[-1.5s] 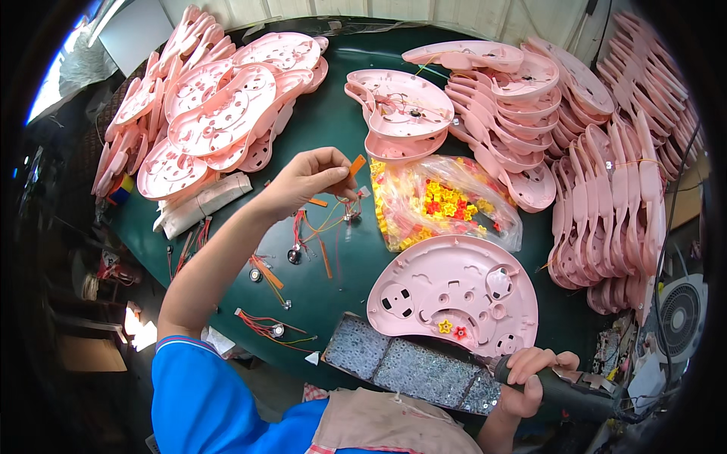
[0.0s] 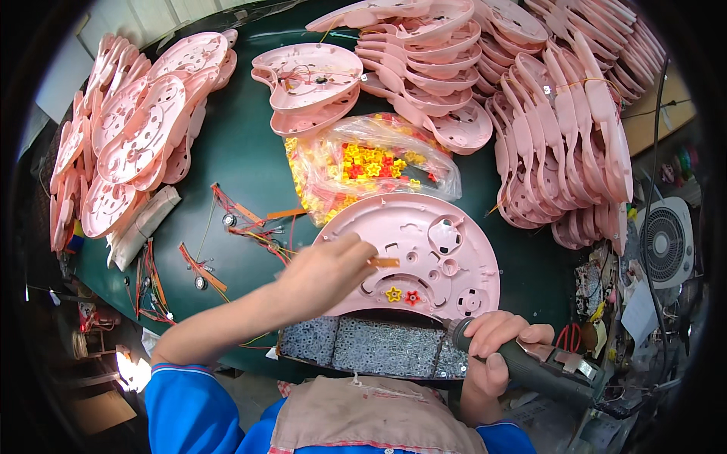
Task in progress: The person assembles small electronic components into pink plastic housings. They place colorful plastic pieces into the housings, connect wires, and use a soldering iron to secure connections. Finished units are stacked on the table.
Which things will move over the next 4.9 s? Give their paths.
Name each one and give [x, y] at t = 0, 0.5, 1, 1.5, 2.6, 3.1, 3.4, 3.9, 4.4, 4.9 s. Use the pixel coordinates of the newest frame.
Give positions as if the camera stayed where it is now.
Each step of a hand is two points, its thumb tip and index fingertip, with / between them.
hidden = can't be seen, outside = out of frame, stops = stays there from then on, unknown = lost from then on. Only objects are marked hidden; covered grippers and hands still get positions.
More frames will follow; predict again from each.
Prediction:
dark electric screwdriver: [529, 365] [530, 355] [533, 352] [520, 345] [498, 370] [524, 374] [523, 374] [518, 372] [495, 334] [489, 316]
orange circuit board with wires and buzzer: [381, 262] [191, 126] [206, 145] [410, 296] [403, 296] stops
left hand: [367, 272]/[368, 257] [222, 160]/[230, 139] [211, 175]/[213, 147] [406, 302]/[404, 293] [406, 350]/[412, 341] [411, 350]/[409, 341] [410, 349]/[409, 340] [410, 343]/[411, 338] [383, 294]/[379, 291] [386, 294]/[385, 291]
right hand: [485, 357]/[527, 328] [489, 344]/[527, 315] [493, 343]/[529, 314] [471, 334]/[510, 307] [446, 360]/[472, 340] [475, 383]/[517, 353] [472, 377]/[512, 351] [469, 371]/[509, 345] [442, 321]/[476, 299] [440, 305]/[473, 286]

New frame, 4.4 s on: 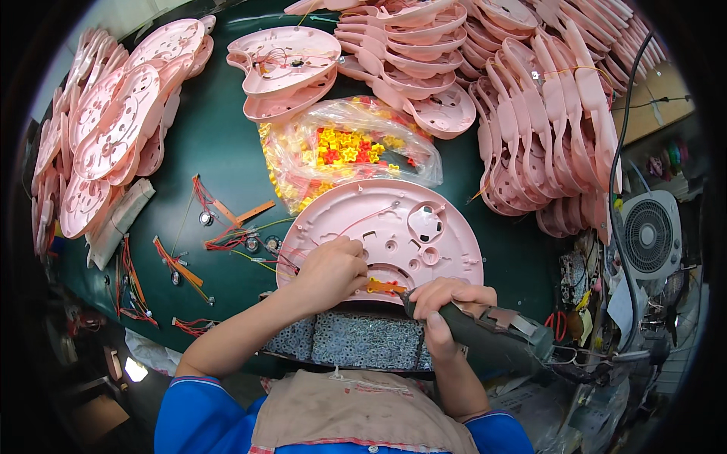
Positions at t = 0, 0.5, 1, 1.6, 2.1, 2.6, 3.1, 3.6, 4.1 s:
dark electric screwdriver: [483, 328] [476, 308] [509, 351] [479, 338] [444, 299] [524, 354] [530, 370] [552, 368] [556, 362]
left hand: [363, 284]/[359, 281] [367, 284]/[365, 280] [388, 332]/[384, 327] [340, 303]/[324, 276] [280, 246]/[284, 235] [339, 332]/[354, 317] [423, 262]/[431, 250] [434, 336]/[443, 319] [440, 339]/[438, 325]
right hand: [426, 314]/[462, 291] [423, 297]/[457, 277] [477, 359]/[510, 316] [416, 333]/[458, 299] [381, 289]/[410, 266] [472, 347]/[505, 322] [483, 359]/[514, 339] [519, 370]/[547, 344] [535, 374]/[565, 342]

